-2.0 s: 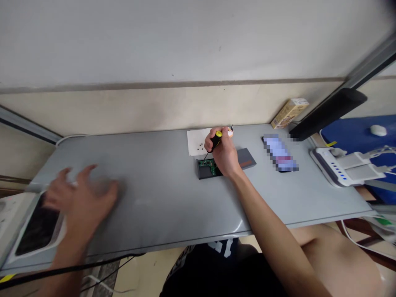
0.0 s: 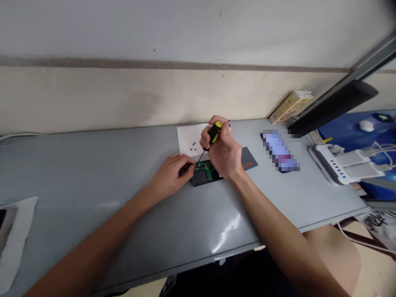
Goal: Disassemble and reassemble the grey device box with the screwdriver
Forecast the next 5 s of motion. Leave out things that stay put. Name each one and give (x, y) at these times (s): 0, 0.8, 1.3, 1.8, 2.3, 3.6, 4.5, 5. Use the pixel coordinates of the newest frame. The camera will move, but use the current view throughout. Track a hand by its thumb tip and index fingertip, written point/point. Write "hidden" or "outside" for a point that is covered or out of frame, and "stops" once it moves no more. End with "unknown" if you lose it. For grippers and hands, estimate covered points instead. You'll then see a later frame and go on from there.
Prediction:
right hand: (223, 119)/(213, 128) (221, 121)/(219, 128) (219, 125)/(211, 137) (222, 125)/(214, 138) stops

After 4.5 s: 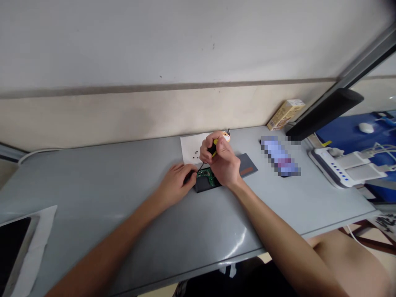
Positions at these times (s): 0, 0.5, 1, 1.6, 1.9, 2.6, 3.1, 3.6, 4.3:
black and yellow screwdriver: (210, 151) (213, 149) (214, 148) (215, 148) (216, 147) (214, 149) (214, 150) (215, 148) (221, 145)
left hand: (195, 174)/(198, 174) (195, 174)/(198, 174) (195, 174)/(198, 174) (195, 174)/(197, 174) (194, 175)/(197, 174) (194, 174)/(197, 173) (195, 174)/(198, 173) (195, 174)/(198, 174) (184, 166)/(190, 163)
right hand: (219, 135)/(213, 148) (220, 134)/(214, 147) (223, 132)/(216, 145) (223, 134)/(216, 147) (223, 133)/(217, 146) (225, 132)/(217, 145) (224, 131)/(217, 145) (223, 132)/(217, 145) (236, 128)/(228, 140)

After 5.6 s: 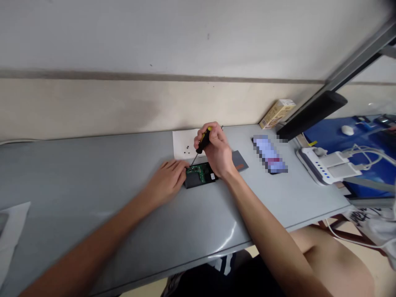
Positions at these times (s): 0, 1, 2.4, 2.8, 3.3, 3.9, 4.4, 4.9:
right hand: (213, 125)/(207, 134) (210, 122)/(206, 131) (213, 121)/(198, 135) (212, 122)/(201, 133) (215, 122)/(203, 139) (215, 123)/(200, 141) (213, 123)/(201, 142) (221, 122)/(201, 143)

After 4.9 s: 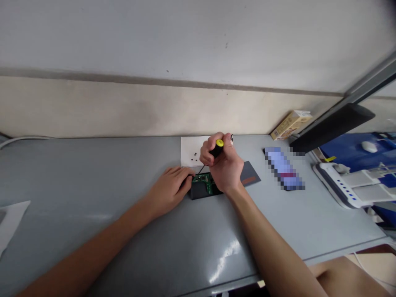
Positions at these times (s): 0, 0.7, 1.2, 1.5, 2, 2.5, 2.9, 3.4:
right hand: (237, 128)/(213, 149) (237, 128)/(218, 149) (237, 128)/(217, 149) (233, 128)/(219, 149) (235, 127)/(217, 148) (241, 126)/(218, 149) (238, 128)/(218, 150) (237, 127)/(226, 148)

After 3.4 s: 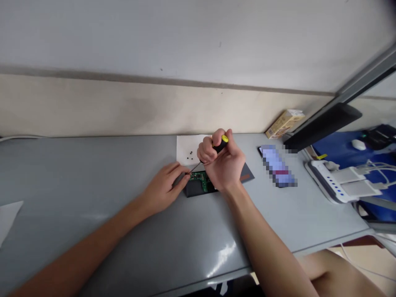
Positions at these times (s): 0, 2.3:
black and yellow screwdriver: (215, 149) (262, 188)
grey case lid: (246, 173) (236, 185)
left hand: (189, 177)/(191, 177) (208, 189)/(211, 166)
right hand: (231, 126)/(219, 147) (243, 181)/(245, 195)

